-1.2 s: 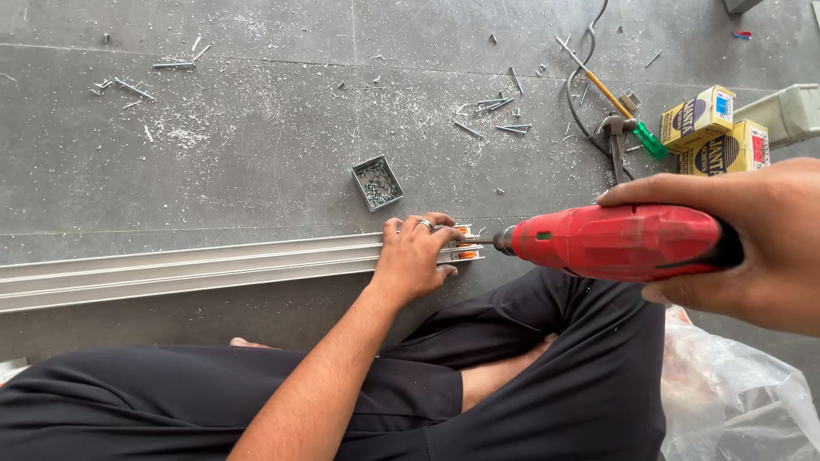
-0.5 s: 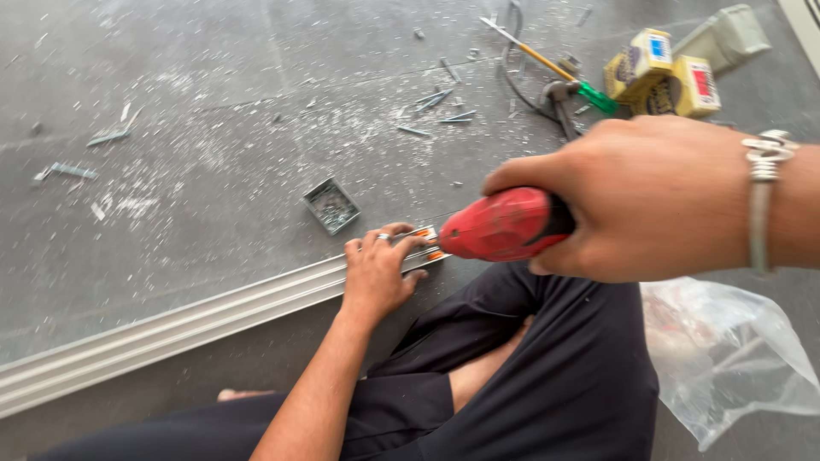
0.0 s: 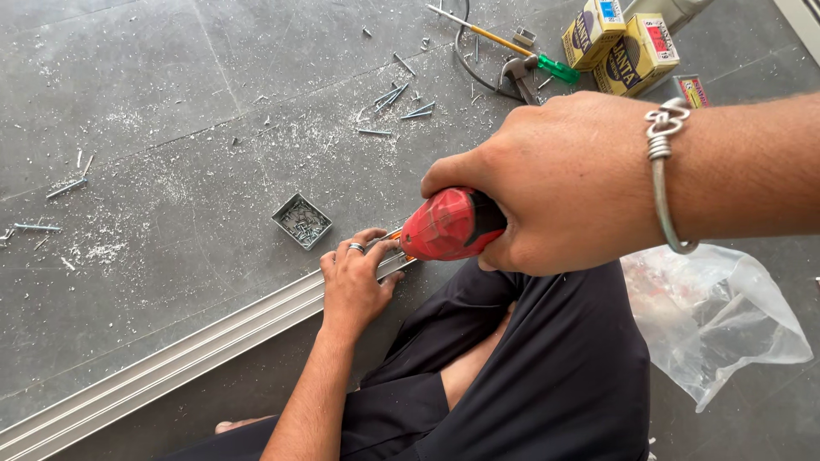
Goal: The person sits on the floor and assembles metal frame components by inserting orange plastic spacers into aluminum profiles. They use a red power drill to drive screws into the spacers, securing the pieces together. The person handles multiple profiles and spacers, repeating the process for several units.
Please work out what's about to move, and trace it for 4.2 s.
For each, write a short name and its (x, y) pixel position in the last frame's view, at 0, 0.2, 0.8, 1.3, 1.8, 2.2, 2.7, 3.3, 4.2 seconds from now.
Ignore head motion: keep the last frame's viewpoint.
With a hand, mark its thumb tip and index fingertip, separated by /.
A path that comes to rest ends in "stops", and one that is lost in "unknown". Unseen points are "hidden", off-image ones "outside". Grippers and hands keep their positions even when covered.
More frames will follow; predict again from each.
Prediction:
red power drill: (451, 224) (451, 224) (464, 215) (519, 220) (516, 205) (501, 210) (497, 215) (489, 215) (463, 232)
left hand: (400, 278)/(396, 244) (400, 279)/(397, 244) (402, 274)/(386, 229) (416, 270)/(397, 231) (419, 268)/(400, 231) (418, 268)/(400, 230) (419, 267)/(400, 228) (418, 268)/(398, 228) (403, 264)/(385, 222)
right hand: (498, 257)/(448, 210) (499, 255)/(444, 201) (515, 254)/(458, 194) (577, 234)/(483, 193) (586, 206)/(483, 199) (591, 209)/(472, 209) (595, 196)/(470, 218) (575, 189)/(461, 224) (561, 214)/(436, 240)

